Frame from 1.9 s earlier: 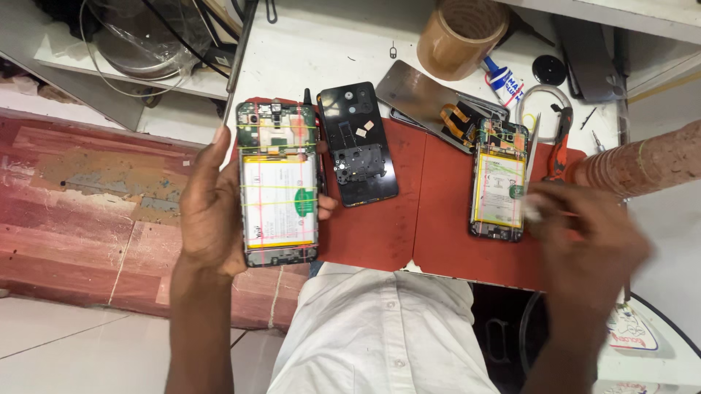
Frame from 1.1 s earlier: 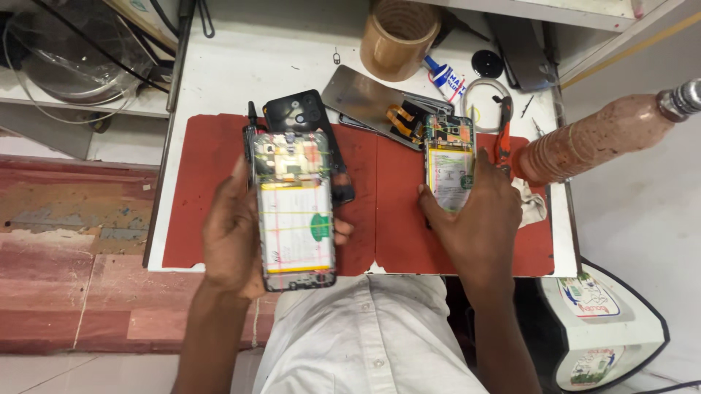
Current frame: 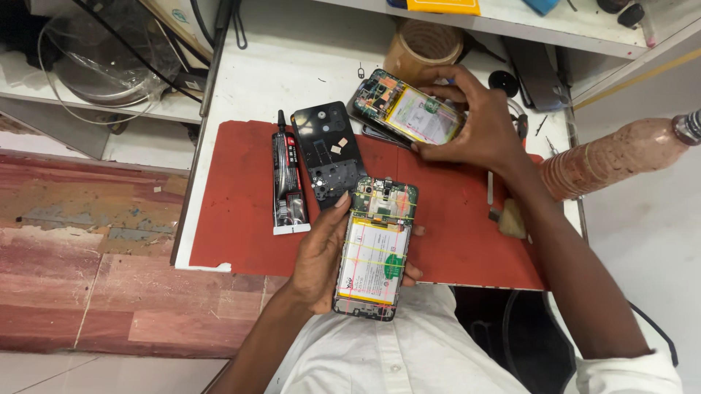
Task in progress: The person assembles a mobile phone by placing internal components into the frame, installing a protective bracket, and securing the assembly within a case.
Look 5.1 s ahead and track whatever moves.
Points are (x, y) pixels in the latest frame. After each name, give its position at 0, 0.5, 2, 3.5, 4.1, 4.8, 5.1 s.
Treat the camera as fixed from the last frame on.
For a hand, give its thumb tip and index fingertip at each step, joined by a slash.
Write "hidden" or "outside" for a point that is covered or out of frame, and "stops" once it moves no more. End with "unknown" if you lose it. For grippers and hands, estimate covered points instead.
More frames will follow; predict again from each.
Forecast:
open phone with exposed battery: (376, 250) (374, 249) (378, 252) (375, 252) (378, 247) (443, 191) (434, 216)
second open phone with exposed battery: (410, 112) (402, 114) hidden (445, 1) stops
silver display assembly with orange flex cable: (386, 131) (386, 131) (386, 131) (411, 106) (427, 112) stops
yellow rubber band: (384, 202) (383, 201) (385, 204) (385, 205) (385, 200) (423, 177) (443, 166)
yellow rubber band: (373, 259) (372, 259) (376, 264) (374, 264) (376, 260) (442, 204) (434, 229)
left hand: (340, 196)/(404, 202) (339, 195)/(405, 205) (344, 200)/(409, 209) (345, 200)/(405, 209) (349, 197)/(406, 209) (390, 172)/(423, 146) (398, 188)/(422, 155)
right hand: (417, 150)/(426, 76) (415, 157)/(412, 88) outside (422, 139)/(413, 91) (470, 129)/(475, 86) (424, 231)/(464, 163) (459, 180)/(468, 155)

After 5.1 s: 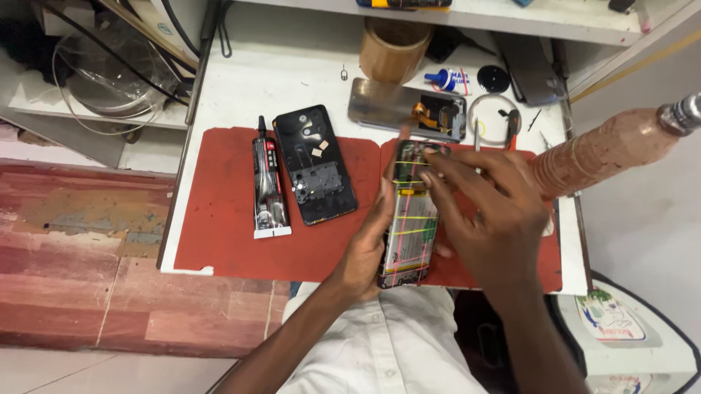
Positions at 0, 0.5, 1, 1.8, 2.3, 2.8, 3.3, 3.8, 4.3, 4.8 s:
open phone with exposed battery: (414, 214) (412, 227) (402, 254) (399, 255) (402, 239) (389, 223) (402, 226) (366, 182) (355, 179) (368, 196)
yellow rubber band: (416, 164) (436, 191) (440, 186) (437, 202) (506, 164) (408, 207) (427, 234) (445, 247) (447, 210) (410, 208)
yellow rubber band: (414, 227) (405, 244) (393, 266) (389, 266) (397, 253) (386, 237) (409, 242) (419, 248) (437, 209) (402, 209)
pink rubber band: hidden hidden hidden (442, 225) (443, 204) hidden hidden hidden hidden (365, 136)
left hand: (375, 187)/(403, 154) (409, 207)/(425, 154) (400, 221)/(429, 181) (371, 203)/(416, 168) (379, 196)/(439, 211) (384, 193)/(407, 201) (390, 200)/(410, 184) (368, 160)/(323, 119) (361, 149)/(330, 101) (384, 167)/(368, 135)
right hand: (433, 177)/(440, 153) (453, 187)/(455, 191) (466, 177)/(450, 195) (508, 198)/(486, 213) (465, 196)/(477, 172) (396, 229)/(410, 217) (425, 285)/(441, 245) (435, 249)/(448, 254) (422, 231)/(436, 211) (425, 232)/(414, 218)

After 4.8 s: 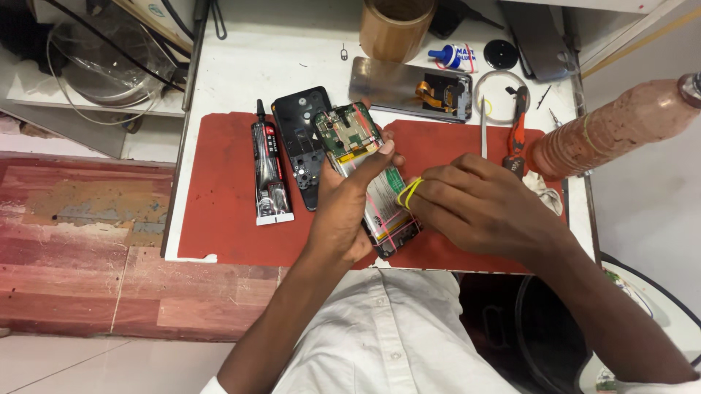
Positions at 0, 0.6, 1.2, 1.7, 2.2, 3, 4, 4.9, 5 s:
open phone with exposed battery: (369, 181) (372, 180) (334, 161) (357, 172) (350, 164) (353, 164) (377, 175) (348, 166) (355, 169)
yellow rubber band: (413, 193) (408, 197) (433, 188) (398, 196) (410, 199) (453, 133) (448, 148) stops
yellow rubber band: (405, 194) (402, 201) (422, 190) (394, 200) (408, 205) (449, 135) hidden hidden hidden
pink rubber band: (381, 224) (387, 225) (384, 224) (382, 224) (399, 223) (419, 116) stops
pink rubber band: (365, 118) (373, 121) (365, 118) (359, 115) (355, 114) (348, 112) (391, 142) (470, 162) (429, 157)
pink rubber band: hidden hidden hidden hidden hidden (355, 193) hidden (355, 203) (372, 217)
left hand: (386, 150)/(369, 117) (398, 156)/(386, 140) (361, 139)/(324, 88) (385, 151)/(372, 126) (385, 142)/(373, 119) (359, 135)/(349, 91) (407, 191)/(388, 96) (368, 164)/(338, 68) (332, 145)/(332, 81)
right hand: (430, 216)/(418, 203) (414, 221)/(417, 204) (413, 212)/(417, 196) (400, 216)/(402, 203) (418, 222)/(417, 209) (459, 143)/(459, 131) (403, 172)/(409, 160) (443, 184)/(453, 162) (402, 188)/(411, 165)

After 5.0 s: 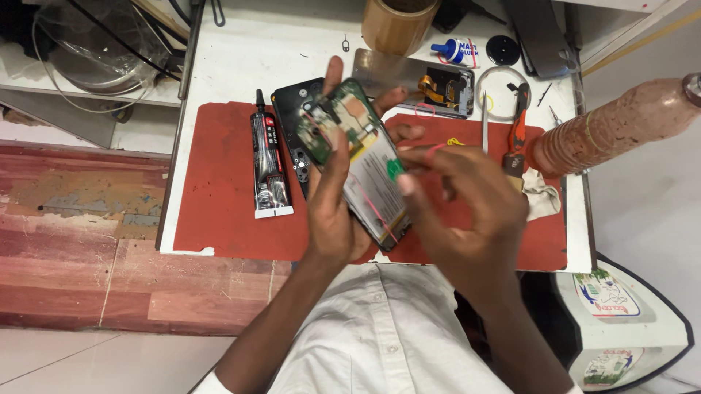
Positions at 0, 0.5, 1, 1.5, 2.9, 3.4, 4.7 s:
open phone with exposed battery: (359, 164) (384, 173) (397, 166) (363, 172) (397, 165) (433, 190) (383, 205)
black phone back cover: (298, 131) (298, 131) (298, 131) (298, 131) (298, 131) (310, 138) (289, 136)
black motherboard bracket: (314, 163) (314, 163) (314, 163) (314, 163) (314, 163) (321, 161) (282, 155)
red and blue adhesive tube: (268, 161) (268, 161) (268, 161) (268, 161) (268, 161) (268, 161) (226, 151)
pink rubber band: (435, 153) (403, 164) (422, 185) (379, 233) (477, 144) stops
pink rubber band: (376, 213) (379, 161) (403, 177) (373, 236) hidden hidden hidden
left hand: (337, 139)/(337, 72) (347, 225)/(381, 85) (409, 207)/(410, 106) (279, 181)/(333, 87) (403, 153)/(374, 88) (359, 192)/(354, 157) (285, 173)/(263, 135)
right hand: (407, 184)/(417, 160) (385, 203)/(407, 178) (435, 210)/(414, 201) (383, 257)/(382, 242) (414, 233)/(415, 143) (448, 240)/(449, 162) (415, 244)/(395, 164)

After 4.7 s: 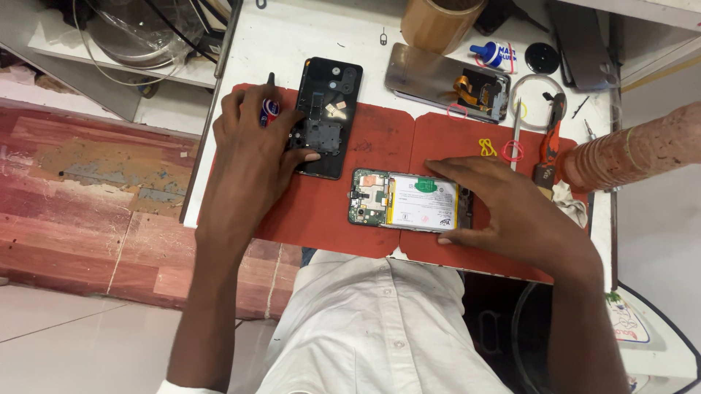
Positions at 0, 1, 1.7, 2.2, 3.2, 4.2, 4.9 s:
open phone with exposed battery: (410, 201) (433, 191) (424, 194) stops
black motherboard bracket: (319, 137) (379, 153) (420, 155) (413, 149) (411, 152) stops
red and blue adhesive tube: (263, 126) (252, 140) stops
left hand: (317, 156)/(299, 114) (355, 166)/(355, 159) (408, 173)/(398, 175) (365, 148)/(379, 127) (376, 169)/(387, 143) (382, 174)/(388, 142) (376, 177)/(388, 149)
right hand: (440, 245)/(429, 161) (417, 236)/(466, 196) (454, 165)/(450, 140) (442, 148)/(440, 131) (431, 160)/(430, 139) (423, 165)/(420, 138) (434, 153)/(428, 131)

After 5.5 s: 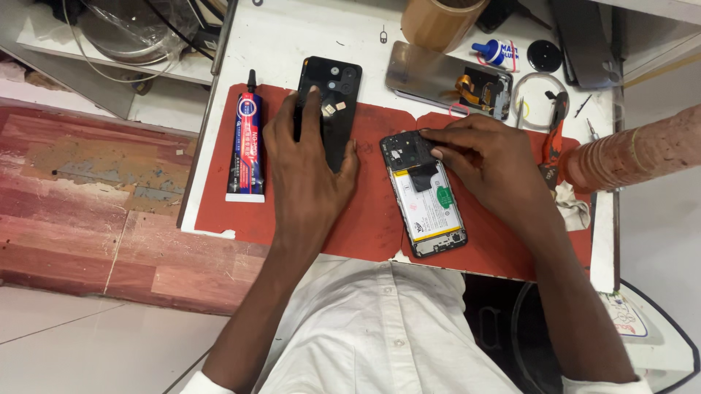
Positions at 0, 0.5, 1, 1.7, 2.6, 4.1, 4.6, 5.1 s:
black phone back cover: (328, 115) (354, 134) (358, 146) (349, 148) (344, 150) (336, 149) stops
thin black phone frame: hidden hidden (352, 144) (308, 126) (290, 101) (451, 190) (435, 188) (425, 184)
left hand: (351, 145)/(313, 89) (366, 170)/(327, 105) (371, 176)/(329, 112) (278, 138)/(282, 111) (243, 131)/(252, 99) (451, 260)/(460, 250) (416, 204)/(398, 180) (402, 186)/(382, 131)
right hand: (435, 153)/(428, 133) (413, 117)/(412, 94) (396, 120)/(399, 104) (400, 119)/(396, 107) (397, 118)/(398, 102) (505, 187)/(483, 169) (461, 172)/(442, 157) (428, 174)/(430, 137)

